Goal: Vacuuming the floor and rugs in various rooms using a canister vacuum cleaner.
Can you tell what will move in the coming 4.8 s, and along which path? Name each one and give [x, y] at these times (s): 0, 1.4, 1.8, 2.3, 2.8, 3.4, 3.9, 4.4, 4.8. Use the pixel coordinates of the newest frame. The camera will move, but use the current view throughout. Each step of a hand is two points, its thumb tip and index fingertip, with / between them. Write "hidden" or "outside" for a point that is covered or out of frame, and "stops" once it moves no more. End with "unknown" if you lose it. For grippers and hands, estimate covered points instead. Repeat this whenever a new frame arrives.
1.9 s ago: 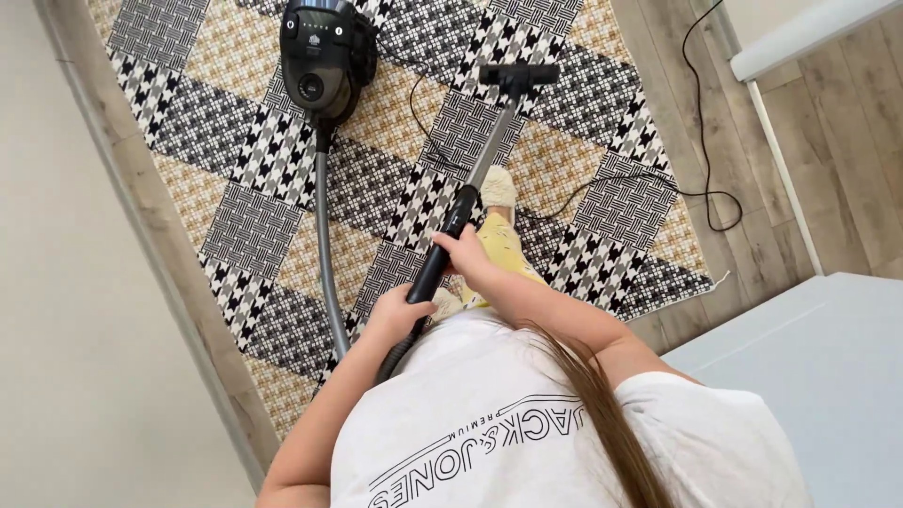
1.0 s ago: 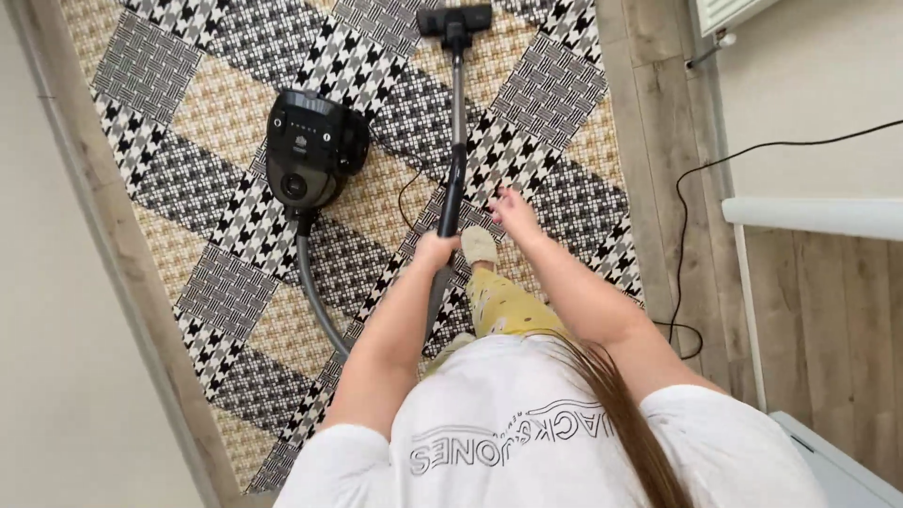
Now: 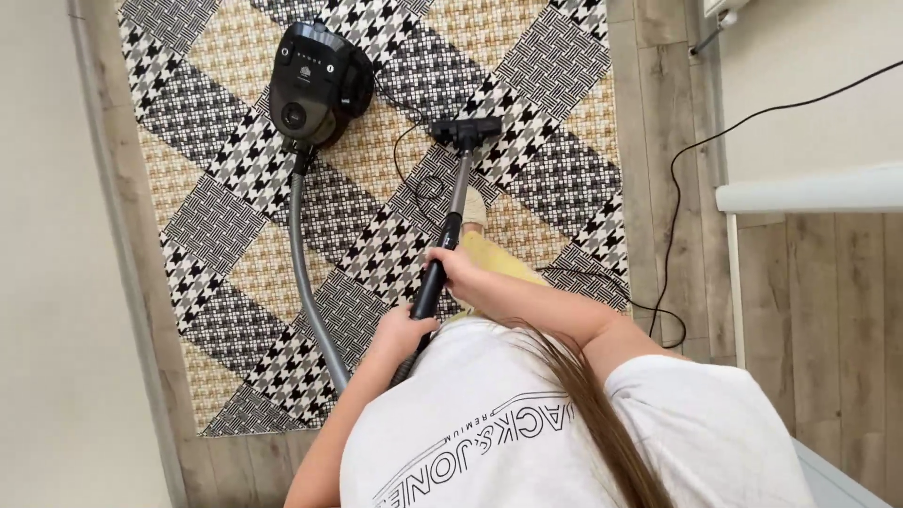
vacuum wand with black handle and floor nozzle: [453, 223] outside outside outside outside outside outside [526, 35] [537, 61]
gray ribbed vacuum hose: [312, 310] outside outside hidden hidden outside [470, 63] [517, 107] [518, 111]
left hand: [436, 326]/[421, 323] outside outside outside outside outside [542, 10]/[515, 12] [587, 108]/[567, 117] [600, 138]/[573, 145]
right hand: [430, 254]/[434, 253] outside outside outside outside outside [499, 25]/outside [535, 107]/[538, 62] [547, 124]/[540, 108]

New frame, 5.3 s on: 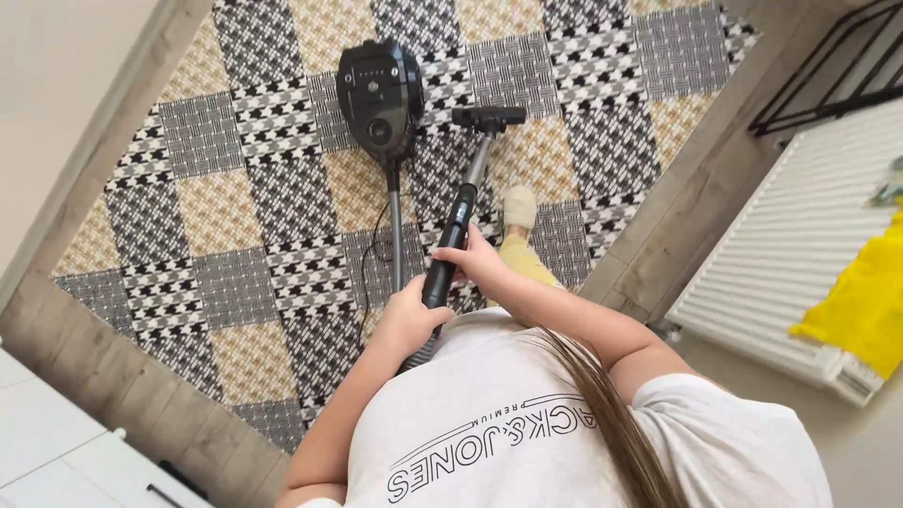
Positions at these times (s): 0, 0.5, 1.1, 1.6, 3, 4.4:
vacuum wand with black handle and floor nozzle: [466, 198] outside outside outside outside outside
gray ribbed vacuum hose: [398, 261] [459, 158] [365, 126] hidden outside outside
left hand: [449, 314]/[435, 287] [482, 52]/[462, 47] [436, 30]/[413, 6] outside outside outside
right hand: [435, 255]/[451, 236] [443, 33]/[454, 21] [429, 40]/[445, 32] outside outside outside

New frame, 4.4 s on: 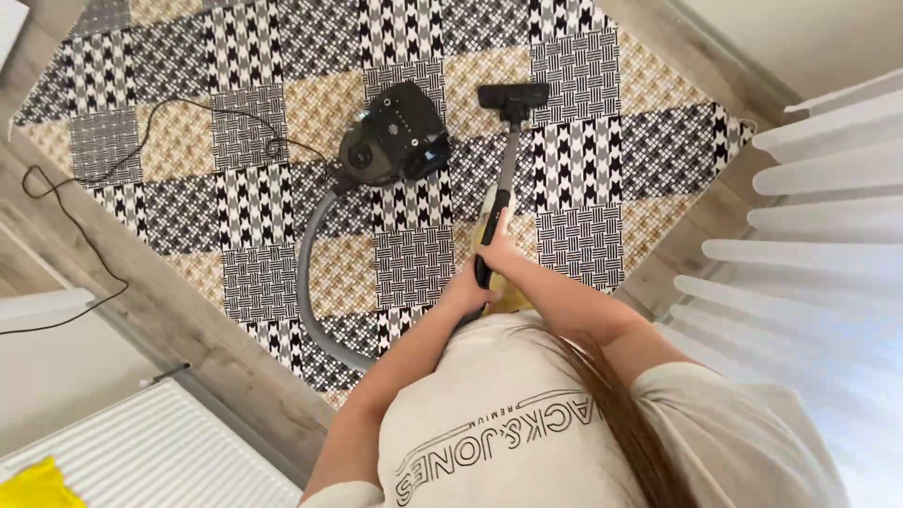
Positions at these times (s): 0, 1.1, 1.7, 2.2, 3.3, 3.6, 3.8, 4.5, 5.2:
vacuum wand with black handle and floor nozzle: [504, 190] [392, 219] [238, 263] [268, 185] [181, 168] [100, 160] [85, 187] [121, 231] [184, 206]
gray ribbed vacuum hose: [309, 319] [304, 414] [285, 379] [272, 337] [191, 311] [213, 242] [203, 251] [157, 320] [172, 308]
left hand: [494, 296]/[478, 255] [428, 365]/[388, 319] [327, 299]/[302, 299] [308, 219]/[325, 223] [209, 159]/[208, 171] [132, 153]/[139, 162] [113, 183]/[120, 188] [151, 218]/[158, 224] [227, 195]/[229, 199]
right hand: [476, 246]/[513, 205] [400, 300]/[420, 233] [306, 303]/[319, 296] [322, 221]/[329, 207] [233, 194]/[236, 178] [145, 186]/[149, 169] [133, 216]/[135, 195] [171, 232]/[165, 216] [239, 209]/[234, 187]

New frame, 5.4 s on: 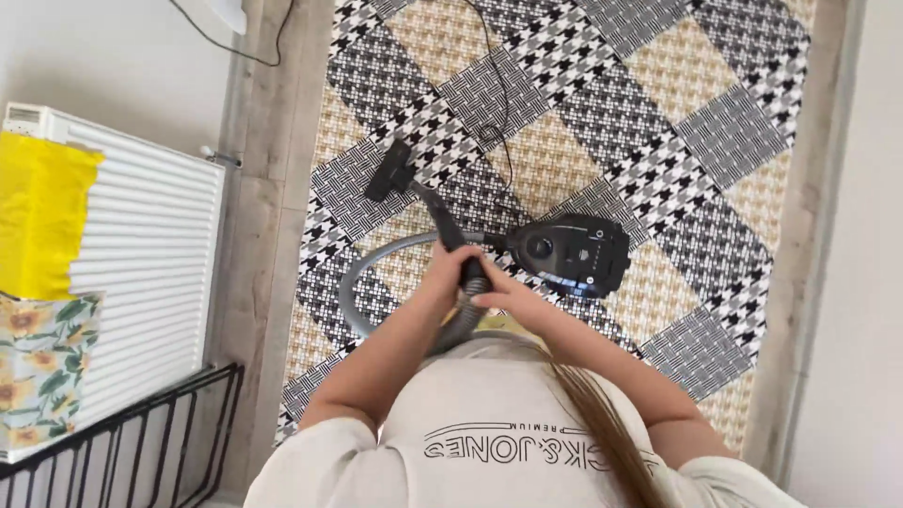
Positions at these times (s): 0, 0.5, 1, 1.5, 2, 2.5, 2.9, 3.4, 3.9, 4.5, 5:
vacuum wand with black handle and floor nozzle: [439, 214] [359, 278] [363, 315] [360, 315] [327, 311] [229, 303] [181, 191] [111, 141] [77, 88] outside outside
black vacuum cleaner canister: [570, 254] [570, 254] [570, 254] [570, 254] [570, 254] [570, 254] [570, 254] [570, 254] [570, 254] [473, 200] [324, 116]
gray ribbed vacuum hose: [348, 289] [390, 306] [392, 306] [387, 297] [349, 327] [298, 439] [280, 316] [315, 199] [252, 76] [103, 37] outside
left hand: [474, 247]/[461, 238] [350, 354]/[353, 319] [341, 394]/[345, 350] [343, 387]/[348, 353] [313, 377]/[319, 349] [209, 352]/[210, 313] [63, 194]/[72, 163] [119, 155]/[51, 156] [36, 59]/[14, 47] outside outside
right hand: [476, 298]/[475, 256] [451, 392]/[442, 363] [438, 416]/[433, 385] [443, 419]/[439, 390] [448, 425]/[446, 395] [371, 432]/[355, 390] [340, 354]/[310, 324] [383, 216]/[369, 183] [349, 138]/[347, 109] [258, 108]/[276, 100] [146, 40]/[172, 36]

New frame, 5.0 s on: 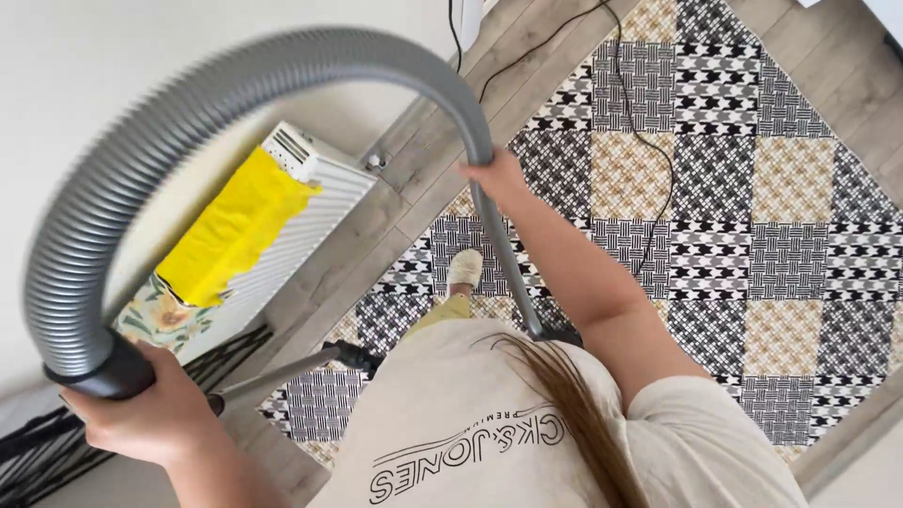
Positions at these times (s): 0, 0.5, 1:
vacuum wand with black handle and floor nozzle: [226, 397] [267, 360] [330, 329]
black vacuum cleaner canister: [560, 336] [528, 303] [535, 290]
gray ribbed vacuum hose: [325, 52] [273, 52] [327, 48]
left hand: [142, 351]/[97, 365] [198, 350]/[115, 374] [289, 289]/[219, 295]
right hand: [458, 168]/[474, 161] [471, 99]/[487, 83] [601, 280]/[615, 266]

